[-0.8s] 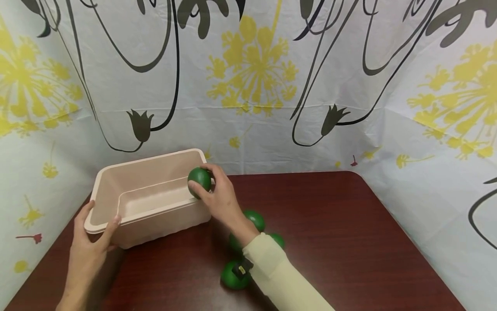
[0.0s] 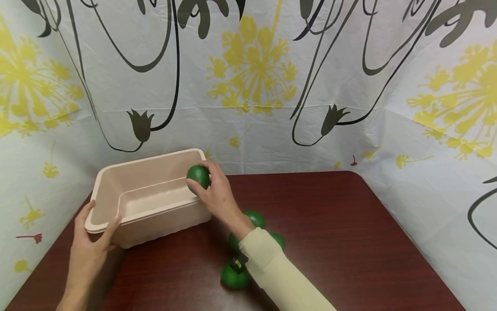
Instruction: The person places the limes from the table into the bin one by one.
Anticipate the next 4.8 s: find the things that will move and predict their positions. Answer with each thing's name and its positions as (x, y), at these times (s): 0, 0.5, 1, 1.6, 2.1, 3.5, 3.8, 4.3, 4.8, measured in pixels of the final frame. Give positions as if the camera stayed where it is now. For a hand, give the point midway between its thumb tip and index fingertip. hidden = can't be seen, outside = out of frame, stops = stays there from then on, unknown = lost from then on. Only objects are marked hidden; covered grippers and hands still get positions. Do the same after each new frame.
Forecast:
green lime: (198, 179) (197, 179) (138, 204) stops
right hand: (196, 172) (194, 172) (195, 175) (211, 179) (225, 180) (247, 199) (250, 202) (251, 207) (251, 212)

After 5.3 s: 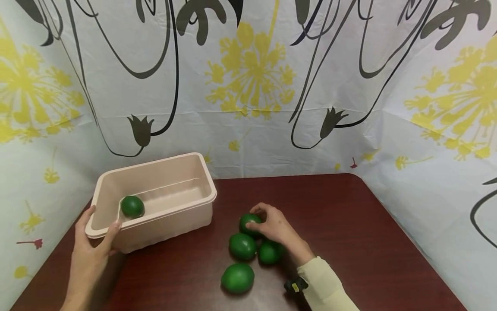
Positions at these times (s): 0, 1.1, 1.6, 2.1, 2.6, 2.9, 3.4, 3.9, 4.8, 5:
green lime: (251, 225) (251, 223) (251, 220) (249, 215) (247, 210) (246, 208) (241, 206) (240, 206) (233, 204) (233, 203)
right hand: (252, 220) (252, 219) (251, 216) (248, 212) (247, 208) (246, 205) (242, 202) (240, 203) (234, 200) (233, 200)

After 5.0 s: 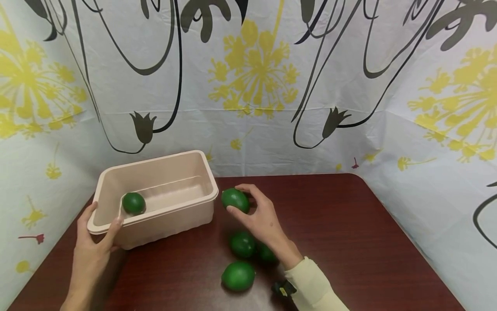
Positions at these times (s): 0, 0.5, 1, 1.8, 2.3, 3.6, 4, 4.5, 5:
green lime: (235, 201) (230, 201) (227, 199) (224, 200) (220, 199) (212, 197) (209, 197) (206, 194) (202, 190)
right hand: (235, 198) (231, 198) (227, 197) (224, 198) (220, 197) (213, 195) (210, 195) (207, 192) (204, 188)

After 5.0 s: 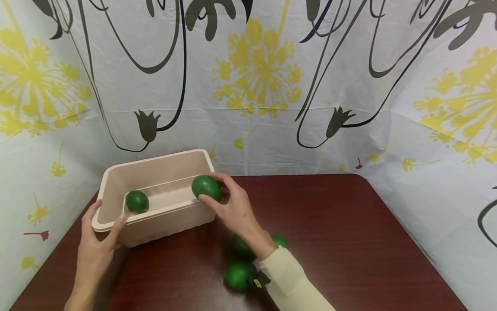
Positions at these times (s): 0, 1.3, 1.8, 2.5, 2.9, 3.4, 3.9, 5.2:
right hand: (208, 186) (204, 179) (205, 179) (207, 180) (210, 183) (216, 186) (221, 193) (242, 216)

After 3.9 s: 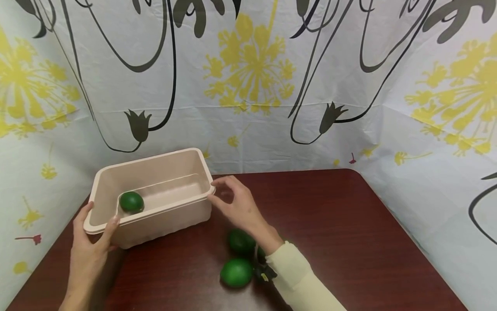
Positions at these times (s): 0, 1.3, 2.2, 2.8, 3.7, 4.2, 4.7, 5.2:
green lime: (264, 251) (264, 251) (264, 251) (264, 251) (271, 247) (271, 242) (269, 236) (266, 232)
right hand: (214, 192) (236, 215) (248, 228) (256, 237) (265, 247) (265, 240) (262, 231) (261, 227)

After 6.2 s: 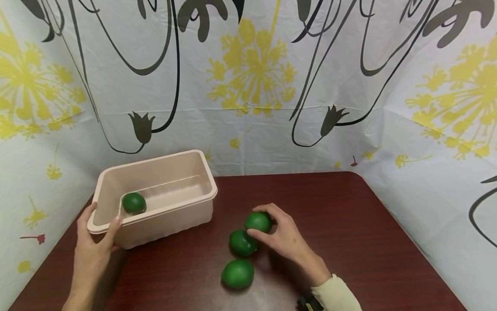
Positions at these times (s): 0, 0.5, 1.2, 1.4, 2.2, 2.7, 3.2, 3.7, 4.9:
green lime: (258, 224) (251, 220) (243, 217) (241, 217) (233, 214) (230, 212) (226, 211) (224, 209) (215, 204)
right hand: (254, 222) (247, 219) (240, 216) (238, 215) (229, 212) (227, 211) (223, 210) (220, 209) (212, 204)

